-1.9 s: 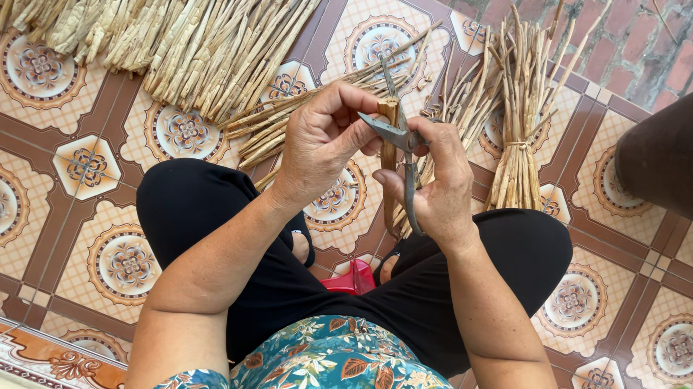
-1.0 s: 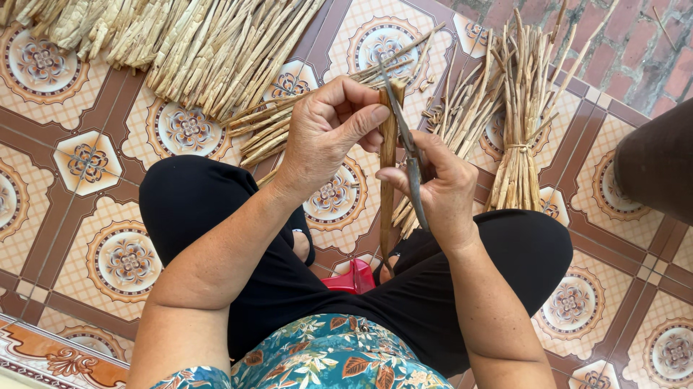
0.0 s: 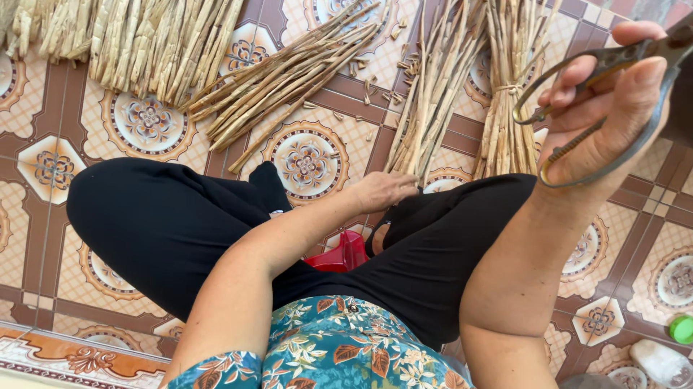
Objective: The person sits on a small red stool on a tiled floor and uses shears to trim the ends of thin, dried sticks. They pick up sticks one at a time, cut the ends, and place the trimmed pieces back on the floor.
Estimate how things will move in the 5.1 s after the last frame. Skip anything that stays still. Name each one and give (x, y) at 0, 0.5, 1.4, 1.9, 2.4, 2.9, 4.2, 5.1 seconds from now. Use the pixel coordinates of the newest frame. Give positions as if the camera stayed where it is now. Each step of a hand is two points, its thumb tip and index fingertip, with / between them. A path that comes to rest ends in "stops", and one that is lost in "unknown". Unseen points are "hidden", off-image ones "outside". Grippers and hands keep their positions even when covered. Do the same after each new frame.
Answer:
metal shears: (639, 56) (584, 30) (500, 18) (444, 69) (441, 89) (498, 117) (413, 93) (424, 99)
loose bunch of dried sticks: (284, 78) (282, 52) (204, 28) stops
thin dried stick with bent tip: hidden hidden (283, 42) (280, 12) (257, 138) (349, 162) (319, 187) (329, 198)
left hand: (401, 198)/(412, 192) (290, 116)/(296, 114) (275, 11)/outside (257, 0)/outside (368, 121)/(363, 105) (362, 144)/(368, 135) (330, 130)/(335, 117) (340, 117)/(343, 109)
right hand: (648, 83)/(609, 57) (564, 58)/(551, 46) (465, 42)/(472, 25) (397, 88)/(410, 67) (399, 115)/(403, 90) (395, 155)/(443, 102) (365, 131)/(389, 93) (379, 127)/(402, 87)

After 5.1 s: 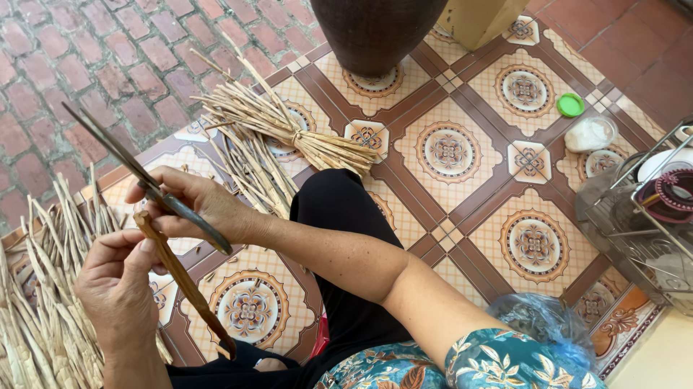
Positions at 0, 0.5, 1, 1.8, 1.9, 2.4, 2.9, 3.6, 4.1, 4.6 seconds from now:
metal shears: (154, 192) (147, 214) (132, 235) (130, 240) (128, 240) (135, 234) (168, 106) (243, 35) (230, 45) (214, 70)
loose bunch of dried sticks: (70, 249) (70, 249) (70, 249) (70, 249) (70, 249) (70, 249) (70, 249) (70, 249) (70, 249) (81, 267)
thin dried stick with bent tip: (186, 283) (142, 281) (128, 278) (148, 274) (155, 276) (154, 275) (46, 275) (143, 111) (245, 173) hidden
left hand: (144, 242)/(142, 237) (76, 259)/(72, 257) (65, 250)/(66, 248) (67, 247)/(71, 241) (68, 247)/(73, 240) (67, 249)/(73, 243) outside (174, 138)/(169, 132) (287, 228)/(291, 216) (145, 286)/(132, 287)
right hand: (146, 228)/(136, 201) (141, 254)/(122, 210) (138, 282)/(112, 228) (131, 279)/(108, 238) (130, 279)/(107, 239) (140, 273)/(122, 237) (162, 121)/(163, 117) (251, 30)/(241, 33) (229, 38)/(224, 44) (217, 64)/(218, 72)

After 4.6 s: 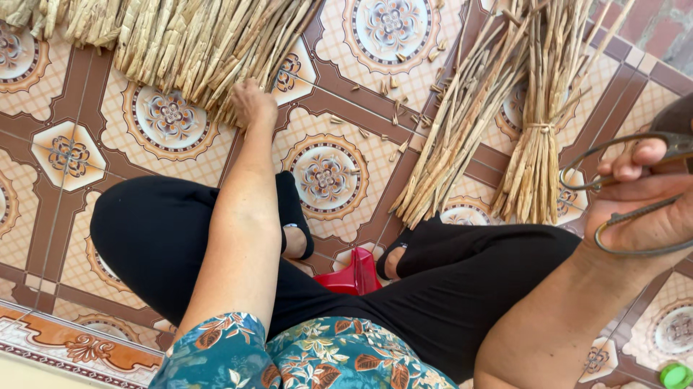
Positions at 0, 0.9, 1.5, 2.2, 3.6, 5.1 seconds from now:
metal shears: (666, 151) (638, 135) (674, 108) (563, 186) (464, 256) (426, 249)
loose bunch of dried sticks: (265, 49) (251, 19) (282, 173) stops
thin dried stick: hidden hidden hidden (346, 205) (380, 306) (393, 305)
left hand: (264, 96)/(256, 82) (283, 96)/(253, 71) (279, 94)/(270, 84) (350, 208)/(362, 213) (408, 278)/(408, 229) (391, 245)/(388, 221)
right hand: outside/(652, 147) (665, 160)/(632, 142) (656, 132)/(619, 119) (513, 199)/(529, 166) (402, 277)/(440, 221) (373, 277)/(415, 227)

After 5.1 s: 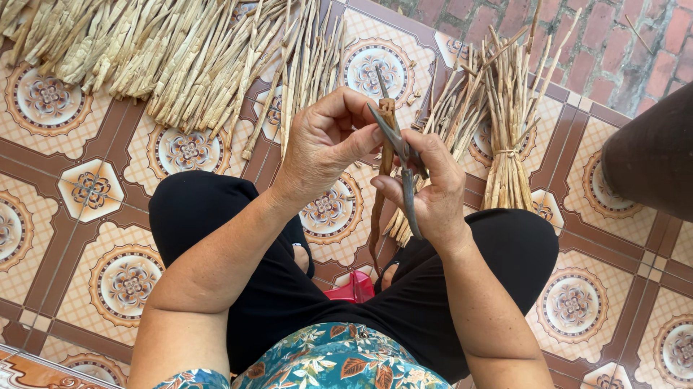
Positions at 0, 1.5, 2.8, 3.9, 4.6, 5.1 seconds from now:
metal shears: (404, 153) (412, 150) (585, 105) (564, 90) (395, 142) (392, 147)
thin dried stick: hidden hidden hidden (365, 67) (373, 144) (374, 148)
left hand: (379, 129)/(376, 121) (370, 123)/(369, 117) (371, 168)/(375, 163) (362, 79)/(366, 56) (365, 135)/(359, 119) (368, 144)/(360, 130)
right hand: (368, 180)/(395, 137) (387, 163)/(400, 137) (594, 114)/(570, 107) (541, 97)/(527, 90) (361, 173)/(392, 122) (358, 176)/(388, 129)

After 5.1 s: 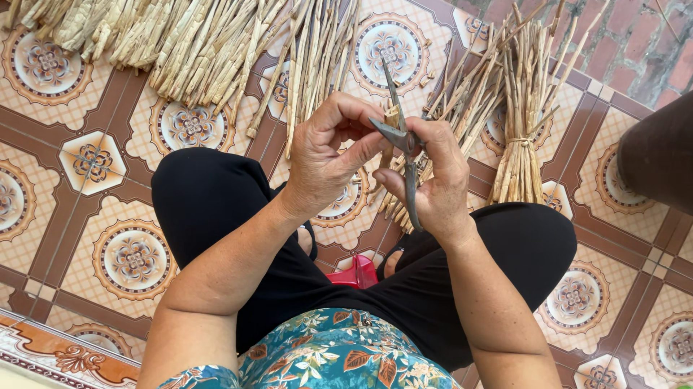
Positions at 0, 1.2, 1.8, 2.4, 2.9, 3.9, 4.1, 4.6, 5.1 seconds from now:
metal shears: (407, 145) (518, 118) (667, 114) (610, 81) (599, 69) (445, 130) (439, 131) stops
thin dried stick: (389, 146) (406, 135) (446, 161) hidden hidden hidden hidden hidden hidden
thin dried stick: hidden hidden hidden (348, 88) (355, 76) (409, 130) (414, 135) (416, 141) (416, 142)
left hand: (383, 141)/(375, 126) (413, 142)/(416, 125) (422, 206)/(435, 202) (341, 143)/(334, 133) (356, 123)/(346, 115) (405, 104)/(400, 92) (403, 110)/(401, 99) (412, 120)/(408, 105) (408, 117)/(409, 97)
right hand: (370, 174)/(404, 125) (493, 117)/(496, 102) (669, 107)/(644, 97) (586, 92)/(578, 92) (576, 74)/(568, 72) (405, 158)/(441, 107) (398, 161)/(439, 109) (398, 158)/(444, 106) (401, 160)/(441, 110)

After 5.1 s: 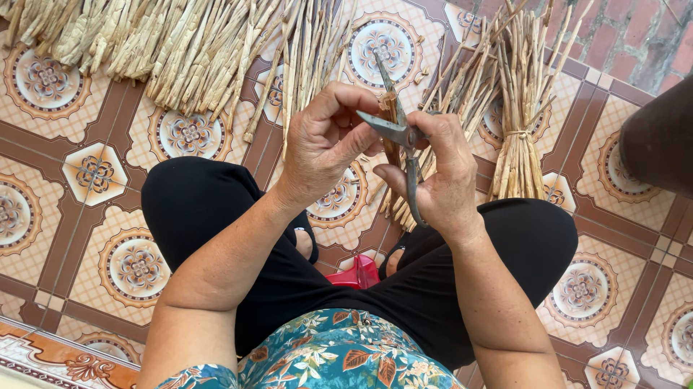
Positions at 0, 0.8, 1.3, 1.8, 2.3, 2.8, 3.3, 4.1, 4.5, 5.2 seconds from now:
metal shears: (407, 138) (402, 141) (401, 140) (500, 97) (644, 114) (620, 79) (590, 62) (495, 94) (454, 104) (435, 135)
thin dried stick: (392, 149) (389, 166) (378, 159) (394, 97) (445, 155) hidden hidden hidden hidden hidden
thin dried stick: hidden hidden hidden hidden hidden (345, 82) (346, 83) (409, 115) (389, 158) (396, 159)
left hand: (374, 128)/(374, 109) (374, 124)/(369, 119) (365, 112)/(363, 106) (423, 157)/(425, 151) (421, 206)/(432, 204) (338, 139)/(336, 130) (336, 144)/(325, 141) (400, 105)/(409, 89) (401, 127)/(408, 103) (408, 130)/(396, 111)
right hand: (374, 168)/(408, 120) (370, 175)/(402, 125) (374, 168)/(391, 131) (496, 108)/(473, 97) (666, 118)/(641, 98) (601, 96)/(587, 88) (568, 70)/(560, 65) (444, 124)/(464, 90) (407, 139)/(424, 104) (399, 142)/(420, 117)

